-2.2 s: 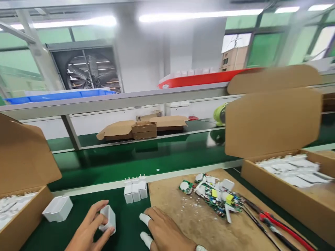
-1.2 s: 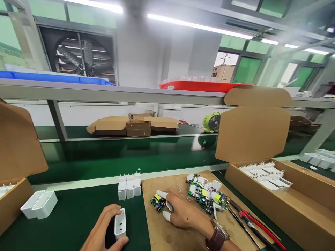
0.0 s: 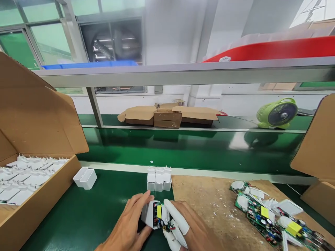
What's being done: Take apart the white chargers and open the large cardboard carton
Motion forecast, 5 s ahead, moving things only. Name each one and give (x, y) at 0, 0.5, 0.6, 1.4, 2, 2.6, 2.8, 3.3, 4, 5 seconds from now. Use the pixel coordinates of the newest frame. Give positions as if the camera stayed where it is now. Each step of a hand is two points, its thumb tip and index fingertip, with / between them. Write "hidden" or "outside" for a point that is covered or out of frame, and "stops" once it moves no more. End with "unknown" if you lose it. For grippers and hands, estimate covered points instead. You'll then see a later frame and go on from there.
white charger shell: (149, 214) (150, 215) (150, 216) (150, 215) (153, 218) (159, 223) (158, 226) (160, 231) (159, 228) (158, 220)
circuit board with white plug cap: (160, 214) (160, 215) (160, 216) (161, 216) (162, 219) (156, 224) (156, 220) (156, 223) (159, 220) (158, 214)
left hand: (144, 220)/(150, 192) (144, 221)/(151, 194) (146, 221)/(151, 194) (147, 222)/(151, 194) (149, 224)/(153, 196) (154, 232)/(152, 203) (146, 212)/(150, 206) (156, 227)/(155, 218) (146, 212)/(147, 184) (154, 232)/(156, 205)
right hand: (180, 232)/(161, 203) (183, 237)/(160, 207) (184, 238)/(161, 211) (187, 244)/(163, 216) (185, 243)/(162, 219) (171, 235)/(155, 223) (171, 235)/(157, 225) (171, 238)/(158, 225) (175, 234)/(157, 225) (167, 229)/(157, 213)

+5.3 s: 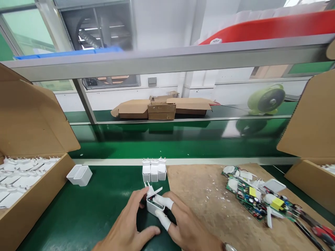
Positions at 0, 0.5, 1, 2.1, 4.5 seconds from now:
white charger shell: (155, 205) (157, 208) (154, 206) (149, 209) (138, 175)
white charger shell: (83, 176) (83, 176) (83, 176) (83, 176) (150, 213)
circuit board with white plug cap: (154, 199) (155, 200) (155, 203) (151, 206) hidden
left hand: (153, 225)/(148, 190) (157, 223)/(145, 187) (152, 210)/(150, 194) (155, 217)/(152, 206) (149, 216)/(150, 194)
right hand: (161, 212)/(153, 205) (161, 200)/(150, 205) unknown

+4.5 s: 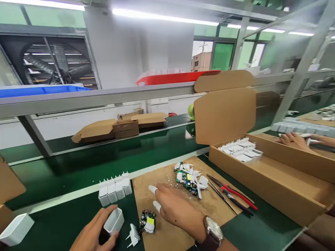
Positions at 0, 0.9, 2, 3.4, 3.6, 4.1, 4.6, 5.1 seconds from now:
white charger shell: (114, 222) (104, 221) (108, 216) (111, 218) (112, 218) (111, 217) (116, 214) (119, 217)
circuit board with white plug cap: (148, 222) (122, 217) (121, 208) (121, 216) (121, 216) (121, 216) (119, 215) (118, 213)
left hand: (115, 227)/(116, 207) (114, 234)/(108, 204) (114, 227)/(116, 203) (115, 228)/(118, 205) (115, 228)/(117, 204) (117, 227)/(118, 203) (117, 227)/(120, 204) (114, 215)/(115, 204)
right hand: (159, 209)/(152, 204) (131, 234)/(124, 216) (135, 219)/(121, 199) (133, 227)/(123, 221) (135, 228)/(128, 227) (137, 227)/(127, 224) (129, 218)/(119, 209) (128, 220)/(118, 220)

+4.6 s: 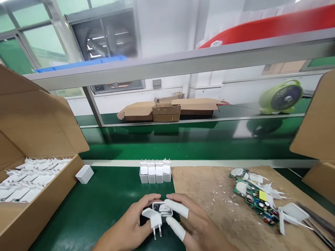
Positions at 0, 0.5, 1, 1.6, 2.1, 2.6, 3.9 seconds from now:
left hand: (158, 221)/(161, 197) (156, 208)/(157, 195) (149, 204)/(153, 182) (151, 215)/(159, 199) (155, 216)/(154, 199) (162, 223)/(153, 190) (163, 217)/(165, 210)
right hand: (172, 220)/(163, 205) (170, 219)/(159, 214) (171, 220)/(156, 211) (173, 226)/(156, 214) (169, 223)/(157, 214) unknown

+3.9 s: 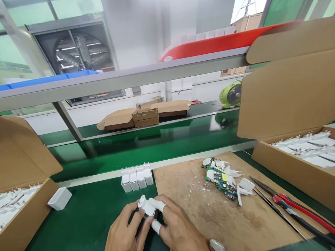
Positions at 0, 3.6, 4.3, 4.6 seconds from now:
white charger shell: (148, 211) (119, 187) stops
white charger shell: (60, 199) hidden hidden (139, 220)
circuit board with white plug cap: (223, 180) (222, 190) (222, 187) (175, 220)
right hand: (157, 220)/(148, 212) (235, 203)/(227, 195) (214, 193)/(213, 179) (190, 232)/(179, 196)

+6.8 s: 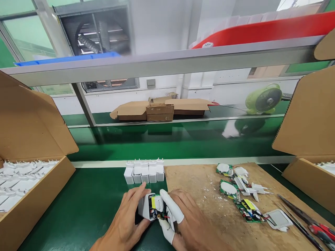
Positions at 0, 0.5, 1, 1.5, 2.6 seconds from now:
white charger shell: (146, 207) (154, 212) stops
left hand: (144, 212)/(144, 183) (153, 224)/(154, 191) (151, 215)/(150, 199) (155, 192)/(151, 192) (144, 209)/(145, 200)
right hand: (179, 228)/(157, 199) (164, 219)/(153, 207) (162, 225)/(153, 219) (176, 234)/(158, 219) (162, 221)/(153, 212)

